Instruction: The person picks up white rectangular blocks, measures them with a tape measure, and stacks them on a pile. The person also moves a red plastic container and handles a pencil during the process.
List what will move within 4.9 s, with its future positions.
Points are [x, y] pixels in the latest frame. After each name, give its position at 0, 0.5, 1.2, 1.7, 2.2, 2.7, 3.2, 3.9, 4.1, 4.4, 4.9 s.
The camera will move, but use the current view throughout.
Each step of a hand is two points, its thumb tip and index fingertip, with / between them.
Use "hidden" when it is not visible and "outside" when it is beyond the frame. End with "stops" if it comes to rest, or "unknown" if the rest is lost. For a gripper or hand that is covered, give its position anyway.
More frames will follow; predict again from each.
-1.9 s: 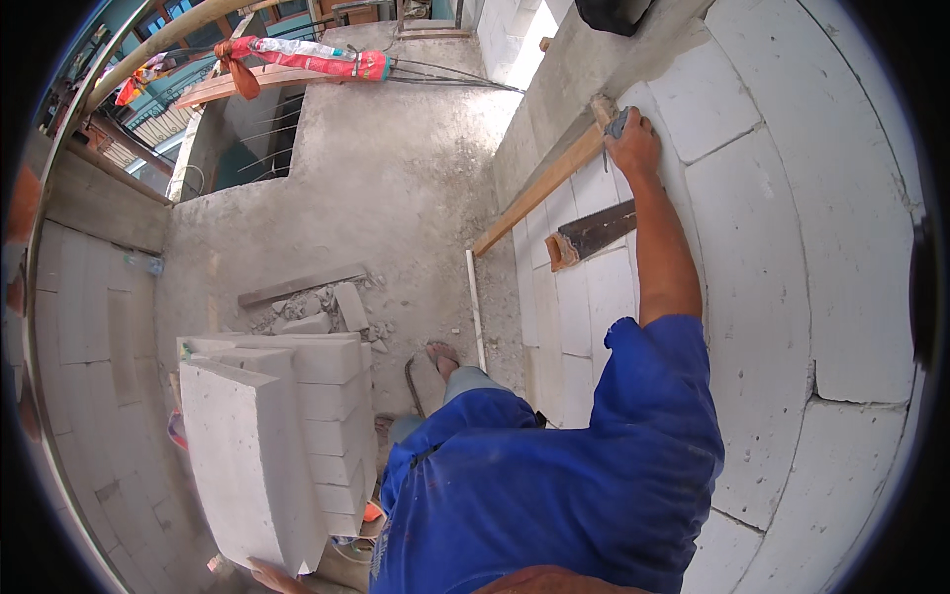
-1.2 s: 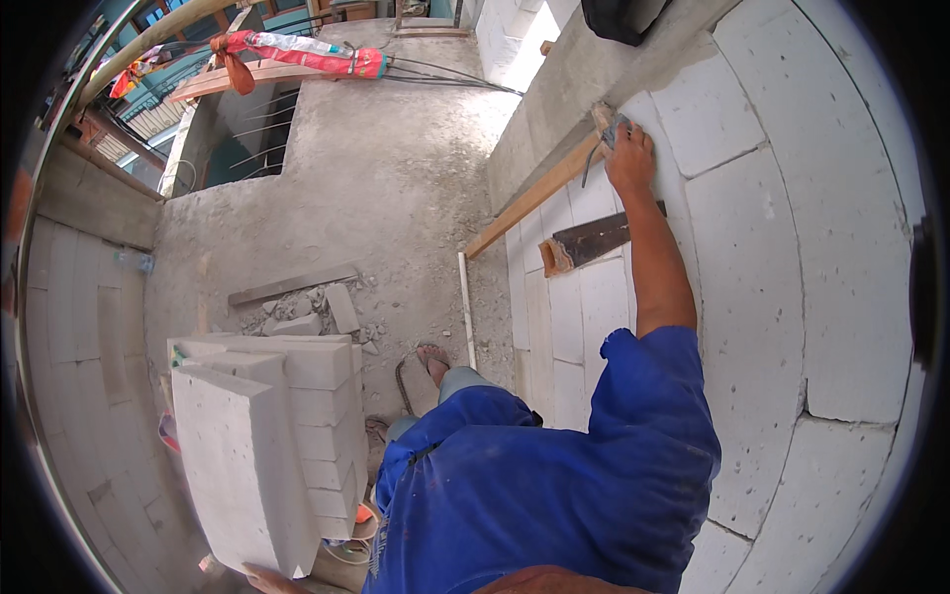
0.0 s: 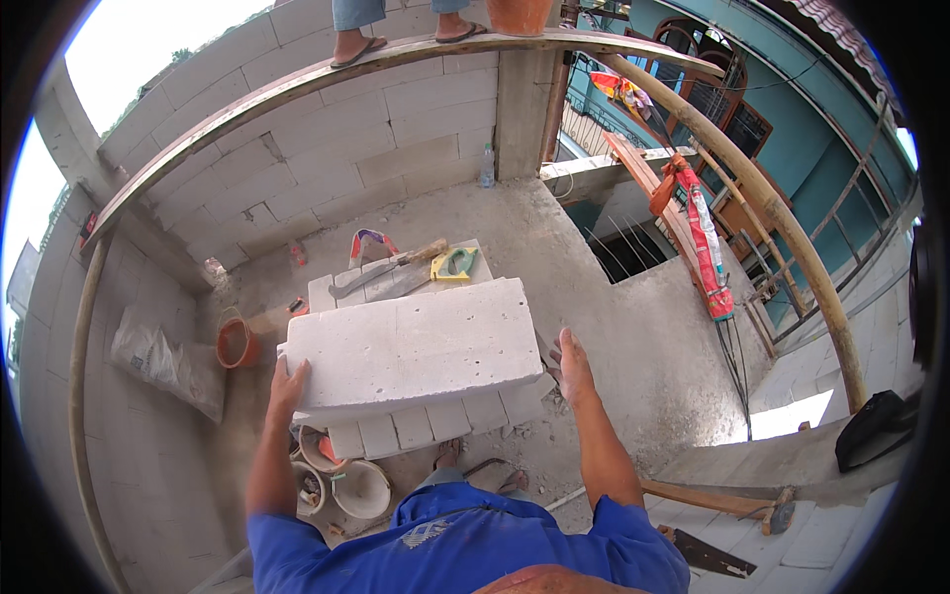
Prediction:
white rectangular block: [411, 349] [415, 353] [420, 381] [456, 485] [441, 465] [428, 454] [417, 424] [401, 426] stops
left hand: [302, 363]/[292, 355] [301, 358]/[311, 354] [296, 388]/[315, 386] [335, 501]/[348, 495] [332, 475]/[348, 475] [318, 452]/[342, 456] [324, 434]/[330, 438] [451, 589]/outside [445, 587]/[446, 591] [426, 591]/[427, 591] outside
right hand: [566, 332]/[556, 335] [553, 337]/[537, 337] [554, 345]/[539, 345] [583, 442]/[569, 442] [553, 424]/[541, 428] [556, 402]/[540, 418] [545, 380]/[528, 407] [483, 408]/[486, 420] [388, 438]/[393, 440] [305, 439]/[301, 426] [331, 397]/[336, 372]

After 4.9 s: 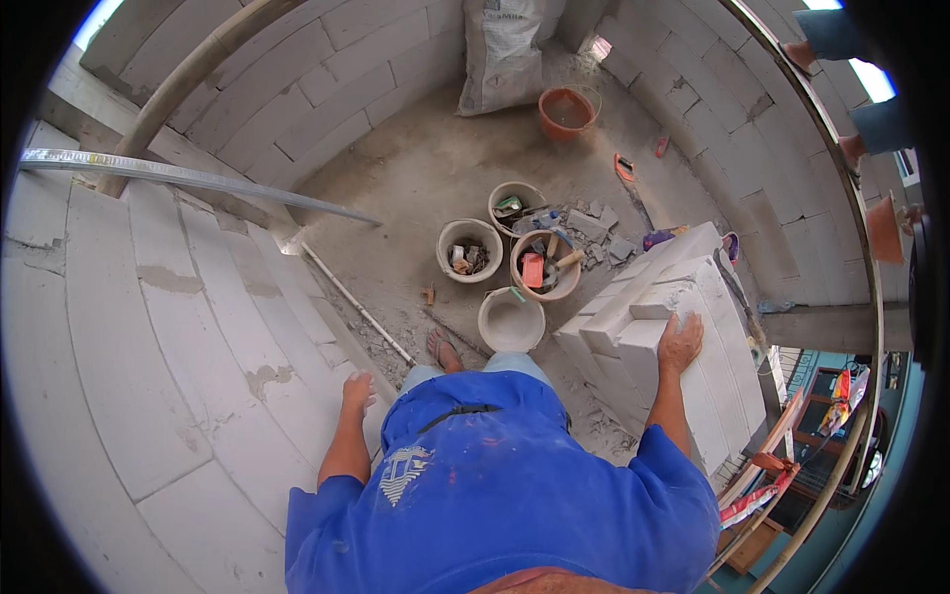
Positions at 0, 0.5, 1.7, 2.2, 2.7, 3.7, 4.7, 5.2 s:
left hand: [370, 374]/[367, 372] [355, 386]/[352, 386] [405, 107]/[401, 111] [504, 78]/[500, 82] [525, 89]/[522, 93] [581, 108]/[575, 109] [609, 105]/[604, 108] [636, 124]/[630, 128]
right hand: [672, 315]/[693, 311] [674, 324]/[694, 315] [579, 244]/[599, 261] [533, 204]/[530, 220] [495, 211]/[485, 215] [554, 203]/[549, 211] [587, 191]/[579, 195] [641, 212]/[628, 227]

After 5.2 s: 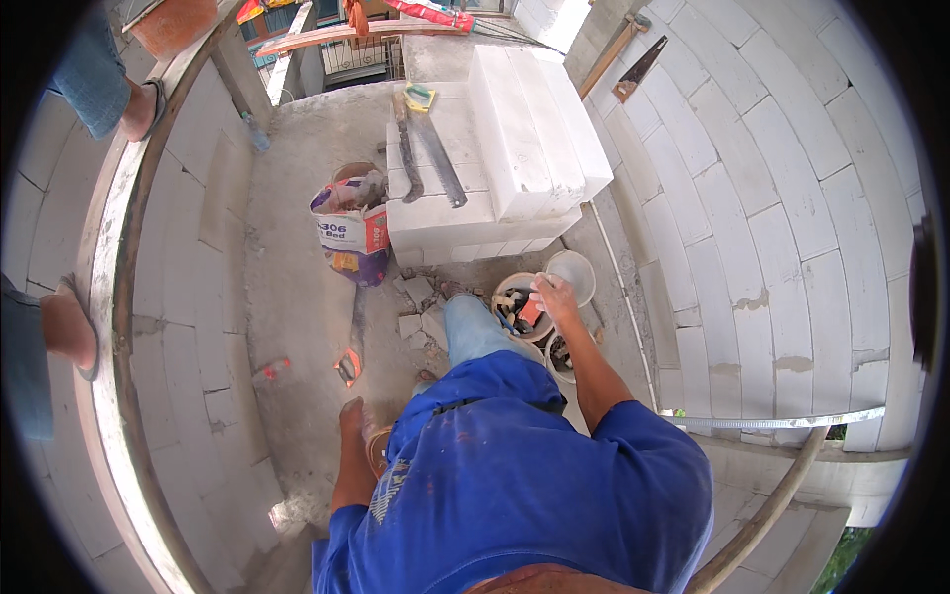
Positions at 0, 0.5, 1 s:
left hand: [359, 397]/[359, 398] [373, 339]/[378, 343] [474, 237]/[480, 267]
right hand: [537, 277]/[538, 275] [501, 183]/[516, 171] [555, 204]/[548, 220]

